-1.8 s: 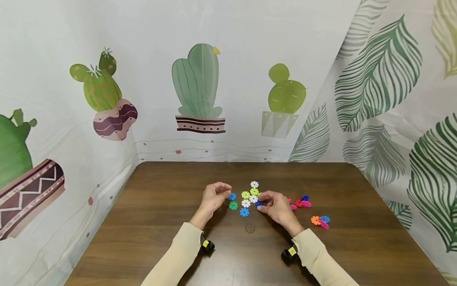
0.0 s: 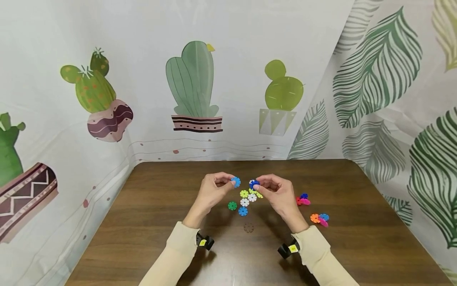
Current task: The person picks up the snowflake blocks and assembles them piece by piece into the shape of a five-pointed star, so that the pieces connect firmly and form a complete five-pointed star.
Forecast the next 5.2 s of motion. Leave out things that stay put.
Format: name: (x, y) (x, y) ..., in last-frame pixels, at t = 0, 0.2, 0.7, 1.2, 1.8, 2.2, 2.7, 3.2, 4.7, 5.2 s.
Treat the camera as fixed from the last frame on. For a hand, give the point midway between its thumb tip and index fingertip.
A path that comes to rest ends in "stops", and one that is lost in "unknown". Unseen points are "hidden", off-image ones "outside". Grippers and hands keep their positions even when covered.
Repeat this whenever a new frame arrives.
light blue snowflake block: (236, 182) (238, 181) (242, 186) (244, 189) (245, 188) (240, 184) (241, 184) (242, 184) (236, 183) (238, 184)
dark blue snowflake block: (254, 184) (254, 182) (252, 182) (250, 184) (250, 184) (247, 179) (248, 180) (249, 180) (241, 175) (242, 176)
brown snowflake block: (248, 227) (248, 227) (248, 227) (248, 227) (248, 227) (248, 227) (248, 227) (247, 226) (247, 180) (247, 181)
right hand: (256, 184) (257, 180) (254, 181) (253, 184) (253, 184) (256, 185) (248, 212) (246, 227) (251, 181) (250, 182)

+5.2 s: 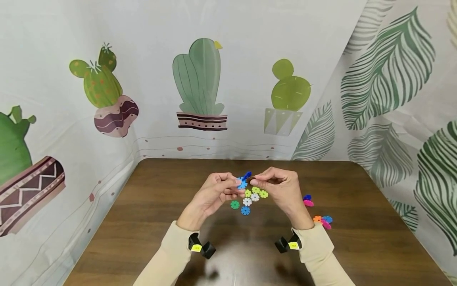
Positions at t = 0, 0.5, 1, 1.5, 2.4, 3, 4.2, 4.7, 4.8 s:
light blue snowflake block: (242, 184) (244, 184) (247, 184) (272, 170) (288, 190) stops
dark blue snowflake block: (247, 176) (248, 176) (251, 177) (278, 166) (292, 188) hidden (291, 188) stops
brown snowflake block: (251, 180) (252, 182) (254, 182) (280, 169) hidden hidden (294, 191) stops
green snowflake block: (235, 205) (235, 205) (235, 205) (235, 205) (235, 205) (235, 205) (235, 204) (235, 191) (234, 188)
light blue snowflake block: (246, 211) (246, 211) (246, 211) (246, 211) (246, 211) (246, 211) (245, 210) (246, 197) (248, 193)
left hand: (239, 184) (242, 184) (245, 185) (243, 180) (239, 178) (240, 188) (240, 204) (239, 191) (238, 189)
right hand: (255, 181) (254, 183) (255, 184) (282, 171) (297, 193) (280, 185) (244, 212) (247, 197) (249, 193)

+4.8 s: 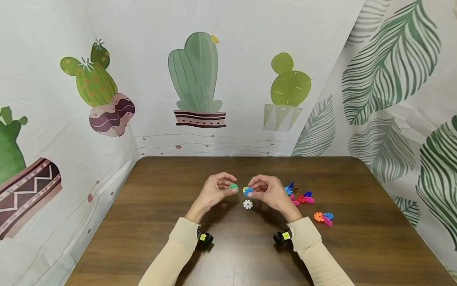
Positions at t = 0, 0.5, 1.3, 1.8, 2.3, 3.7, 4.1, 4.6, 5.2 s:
green snowflake block: (233, 187) (237, 182) (242, 183) (243, 183) (242, 183) (242, 180) (241, 180) (243, 180) (244, 183)
light blue snowflake block: (248, 191) (254, 181) (251, 181) (249, 181) (248, 180) (247, 173) (246, 173) (247, 173) (248, 177)
white snowflake block: (248, 204) (248, 204) (248, 204) (248, 204) (248, 204) (248, 205) (248, 204) (255, 187) (255, 185)
left hand: (238, 187) (240, 181) (243, 181) (244, 180) (244, 180) (239, 177) (238, 177) (239, 179) (240, 181)
right hand: (249, 191) (255, 179) (253, 180) (253, 182) (251, 183) (246, 204) (246, 202) (255, 187) (255, 183)

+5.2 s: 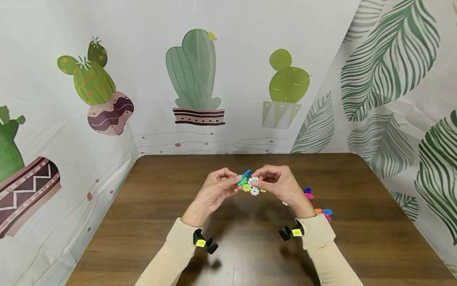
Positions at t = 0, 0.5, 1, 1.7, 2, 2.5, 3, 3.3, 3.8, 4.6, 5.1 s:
white snowflake block: (253, 182) (253, 181) (252, 180) (251, 179) (251, 179) (250, 179) (247, 177) stops
white snowflake block: (254, 191) (254, 191) (254, 191) (254, 191) (254, 191) (254, 191) (254, 191) (254, 194) (258, 201) (260, 196) (264, 178)
right hand: (254, 181) (252, 184) (251, 183) (252, 182) (253, 182) (255, 181) (256, 186) (255, 193) (257, 198) (258, 195) (264, 178)

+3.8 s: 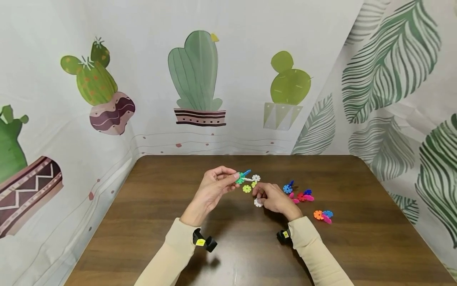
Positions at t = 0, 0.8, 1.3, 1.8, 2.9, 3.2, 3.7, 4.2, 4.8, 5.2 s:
white snowflake block: (248, 180) (246, 176) (246, 178) (248, 181) (250, 188) (250, 188) (252, 189) (250, 189) stops
white snowflake block: (258, 203) (261, 197) (265, 180) (264, 174) (259, 177) (258, 177) (258, 177) stops
left hand: (239, 175) (237, 172) (239, 174) (242, 176) (247, 181) (247, 181) stops
right hand: (257, 199) (259, 196) (265, 179) (266, 173) (261, 178) (260, 178) (261, 176) (278, 180) (292, 197) (290, 201)

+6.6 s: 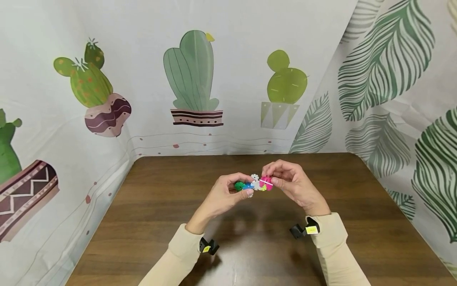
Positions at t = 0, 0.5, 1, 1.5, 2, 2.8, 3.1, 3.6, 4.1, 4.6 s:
green snowflake block: (239, 186) (240, 188) (239, 187) (237, 186) (236, 185) (251, 191) (265, 194) (237, 220) hidden hidden
light blue snowflake block: (247, 187) (248, 188) (247, 186) hidden hidden (255, 190) (250, 203) (242, 227) hidden hidden
white snowflake block: hidden hidden hidden (248, 194) (246, 192) (258, 195) (271, 195) (236, 228) hidden hidden
white snowflake block: (256, 184) (256, 186) (255, 184) (253, 185) (253, 184) (260, 187) (255, 203) (246, 232) hidden hidden
pink and white snowflake block cluster: (266, 183) (266, 183) (262, 180) (260, 178) (260, 176) (257, 173) (255, 179) (259, 237) (261, 237) (260, 230)
left hand: (255, 189) (256, 190) (255, 189) (254, 186) (254, 184) (253, 180) (253, 179) (251, 183) (265, 237) (263, 233)
right hand: (269, 179) (271, 180) (269, 177) (262, 177) (262, 177) (265, 172) (263, 174) (263, 173) (269, 169) (271, 168)

